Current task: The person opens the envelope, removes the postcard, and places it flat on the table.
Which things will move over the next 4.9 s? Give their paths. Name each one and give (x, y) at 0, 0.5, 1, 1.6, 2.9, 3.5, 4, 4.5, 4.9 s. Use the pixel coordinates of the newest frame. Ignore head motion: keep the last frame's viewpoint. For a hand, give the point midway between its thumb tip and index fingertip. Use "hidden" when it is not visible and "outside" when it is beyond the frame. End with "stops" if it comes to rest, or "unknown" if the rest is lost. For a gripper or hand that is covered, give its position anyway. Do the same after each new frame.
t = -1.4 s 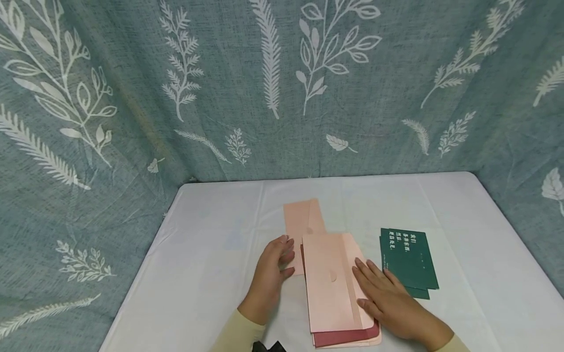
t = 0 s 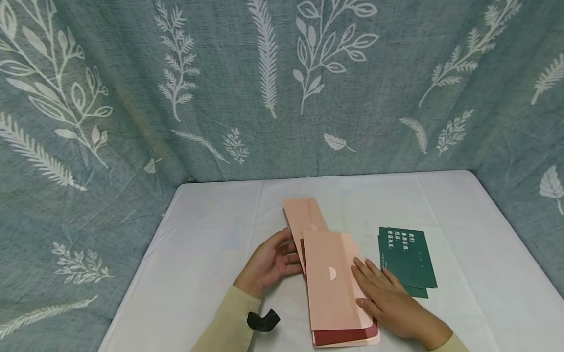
pink envelope: (308, 232) (306, 233) (303, 236) (286, 236) (296, 239) (324, 270) (326, 281) stops
left hand: (285, 228) (284, 229) (279, 233) (261, 233) (266, 234) (296, 263) (297, 274) (296, 267) (309, 280)

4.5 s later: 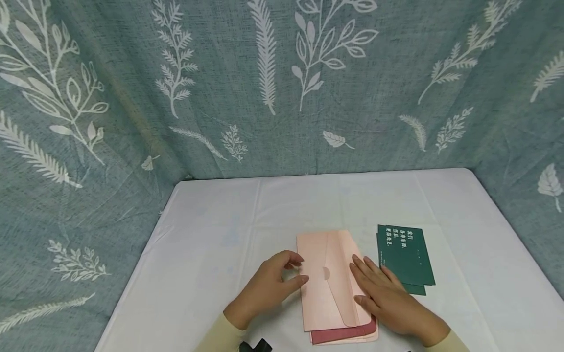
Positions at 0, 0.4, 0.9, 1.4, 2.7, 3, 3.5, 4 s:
left hand: (294, 266) (307, 279) (308, 286) stops

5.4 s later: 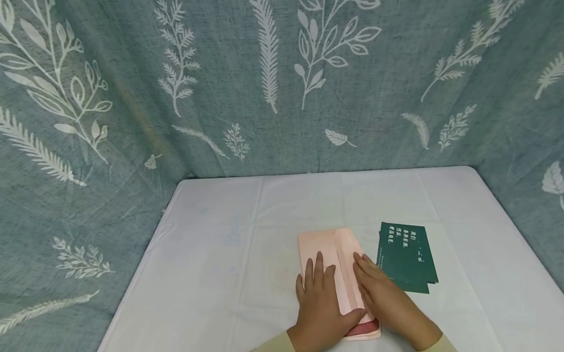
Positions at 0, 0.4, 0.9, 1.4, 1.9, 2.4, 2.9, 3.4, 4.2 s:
right hand: (341, 272) (341, 271) (343, 271) (340, 257) (338, 247) (330, 249) (326, 254) (327, 254) (345, 240)

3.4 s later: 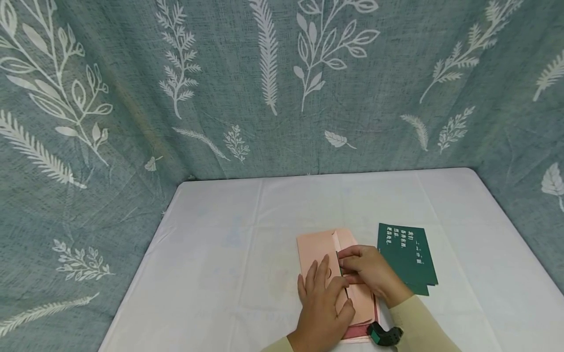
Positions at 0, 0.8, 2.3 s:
green postcard with white text: hidden (350, 270) (401, 251)
right hand: (326, 256) (344, 242) (409, 228)

